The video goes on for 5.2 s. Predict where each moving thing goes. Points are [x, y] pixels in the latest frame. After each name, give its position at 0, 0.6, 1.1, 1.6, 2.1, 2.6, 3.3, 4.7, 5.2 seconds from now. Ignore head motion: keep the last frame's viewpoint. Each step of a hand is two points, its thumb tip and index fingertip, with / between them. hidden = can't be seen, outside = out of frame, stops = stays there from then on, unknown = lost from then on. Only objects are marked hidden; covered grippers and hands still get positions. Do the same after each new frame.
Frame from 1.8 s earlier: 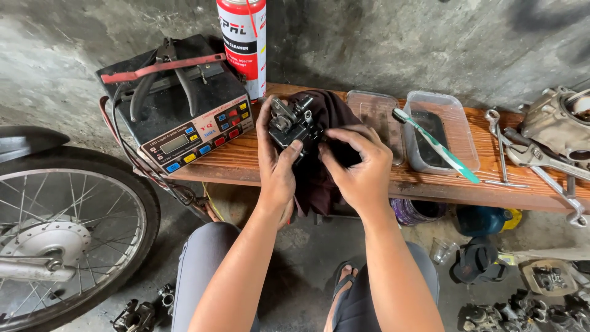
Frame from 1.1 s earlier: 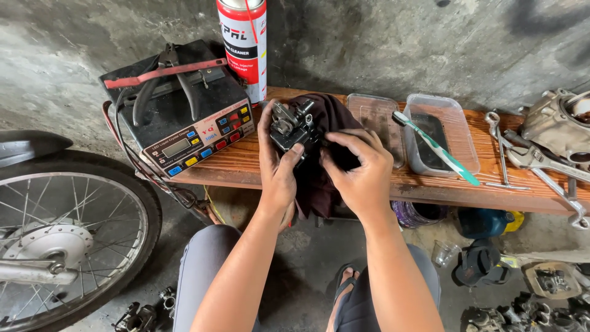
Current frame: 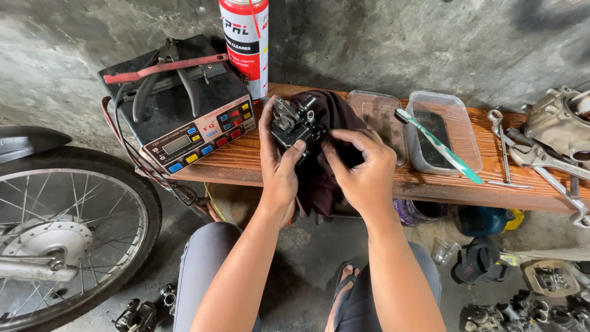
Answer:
left hand: [306, 145]/[275, 100] [305, 144]/[275, 101] [304, 144]/[273, 101] [304, 143]/[273, 101] [308, 144]/[277, 99] [306, 144]/[275, 100] [293, 139]/[264, 99] [299, 142]/[268, 101] [302, 142]/[272, 100]
right hand: [327, 143]/[330, 133] [326, 144]/[332, 133] [326, 148]/[327, 134] [320, 148]/[336, 129] [328, 143]/[332, 135] [326, 146]/[330, 131] [342, 148]/[344, 124] [321, 144]/[332, 127] [324, 146]/[327, 131]

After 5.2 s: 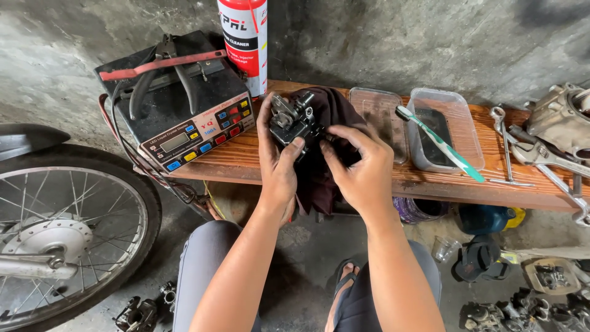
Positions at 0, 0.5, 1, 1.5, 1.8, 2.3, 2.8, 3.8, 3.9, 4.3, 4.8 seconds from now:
black and silver carburetor: [294, 124] [294, 123] [294, 123] [294, 125] [295, 124] [295, 118] [293, 122] [283, 122] [282, 120] [289, 121] [287, 121]
small metal screw: [328, 136] [327, 136] [326, 135] [377, 123] [406, 129] [388, 147] [386, 164] hidden hidden hidden hidden
left hand: [302, 140]/[271, 96] [300, 139]/[269, 96] [304, 140]/[272, 96] [297, 136]/[265, 96] [293, 138]/[266, 103] [293, 132]/[268, 95] [292, 133]/[263, 96] [288, 134]/[255, 96] [287, 134]/[255, 97] [297, 136]/[263, 94] [294, 136]/[258, 93]
right hand: [324, 143]/[327, 128] [321, 145]/[333, 126] [329, 143]/[330, 130] [377, 130]/[374, 117] [400, 135]/[403, 130] [385, 152]/[391, 145] [351, 162]/[355, 151] [324, 136]/[323, 133] [330, 131]/[329, 126] [329, 127]/[330, 122] [331, 133]/[330, 126]

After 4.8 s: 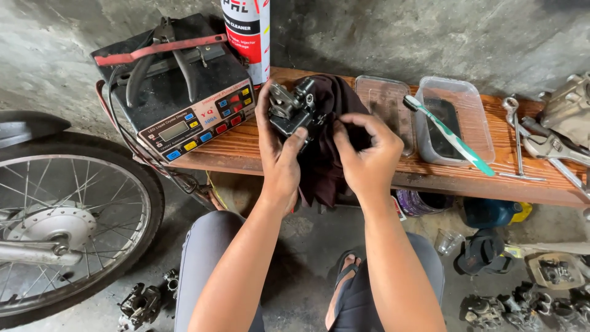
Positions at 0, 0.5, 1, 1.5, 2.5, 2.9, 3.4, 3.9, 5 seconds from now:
black and silver carburetor: [294, 113] [314, 123] [299, 113] [311, 100] [308, 94] [306, 92] [301, 97] stops
small metal screw: hidden hidden hidden hidden [375, 128] [370, 130] [364, 119] [357, 123] [353, 127]
left hand: [302, 128]/[265, 82] [330, 140]/[295, 93] [313, 130]/[272, 83] [314, 109]/[282, 70] [324, 112]/[286, 67] [321, 106]/[294, 68] [318, 112]/[286, 70] [349, 132]/[352, 116] [347, 132]/[352, 123]
right hand: [340, 126]/[340, 119] [338, 133]/[339, 130] [332, 139]/[329, 133] [405, 148]/[405, 132] [384, 127]/[374, 117] [376, 133]/[372, 121] [372, 128]/[377, 115] [366, 132]/[367, 118] [361, 122]/[360, 119]

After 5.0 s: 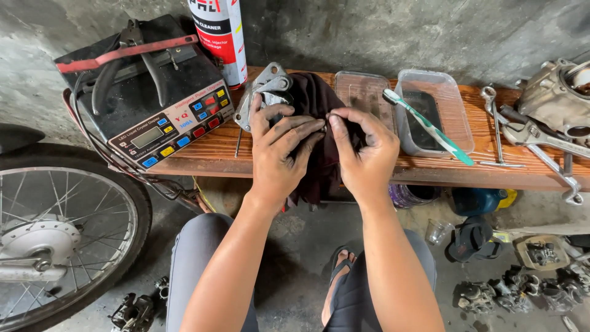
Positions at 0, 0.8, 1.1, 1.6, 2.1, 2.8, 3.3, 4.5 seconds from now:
right hand: [333, 117]/[332, 115] [357, 113]/[357, 110] [331, 124]/[339, 121] [356, 113]/[355, 113] [340, 118]/[339, 115] [322, 129]/[331, 123] [323, 127]/[333, 126] [330, 127]/[339, 123]

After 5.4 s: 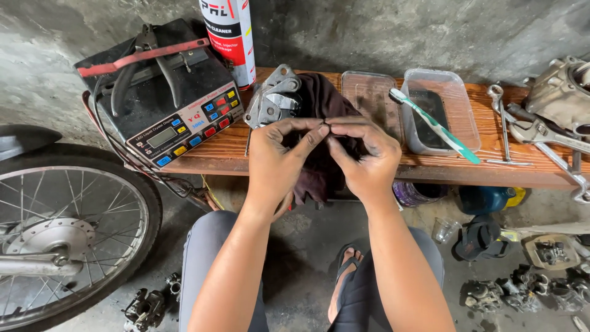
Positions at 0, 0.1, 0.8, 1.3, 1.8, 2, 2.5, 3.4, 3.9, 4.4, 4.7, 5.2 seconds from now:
black and silver carburetor: [276, 100] [276, 100] [276, 100] [276, 100] [281, 96] [281, 95] [270, 99] [272, 110] [276, 113] [279, 116] [277, 114] [275, 114]
small metal screw: [325, 124] [324, 126] [322, 118] [325, 121] [332, 114] [330, 114] [323, 121] [309, 118] [315, 121] stops
left hand: [324, 128]/[320, 126] [321, 130]/[317, 127] [315, 131]/[312, 113] [320, 139]/[323, 123] [309, 118]/[262, 69] [302, 106]/[261, 70] [274, 98]/[250, 72] [295, 123]/[246, 81] [299, 129]/[248, 88] [303, 131]/[252, 91] [299, 128]/[247, 89] [294, 129]/[242, 90]
right hand: [325, 135]/[332, 131] [328, 136]/[332, 130] [358, 115]/[358, 94] [317, 133]/[323, 117] [336, 119]/[339, 103] [336, 118]/[336, 110] [324, 129]/[329, 116] [312, 125]/[317, 117] [316, 124]/[321, 125] [320, 123]/[318, 144] [319, 127]/[321, 137] [313, 125]/[317, 135]

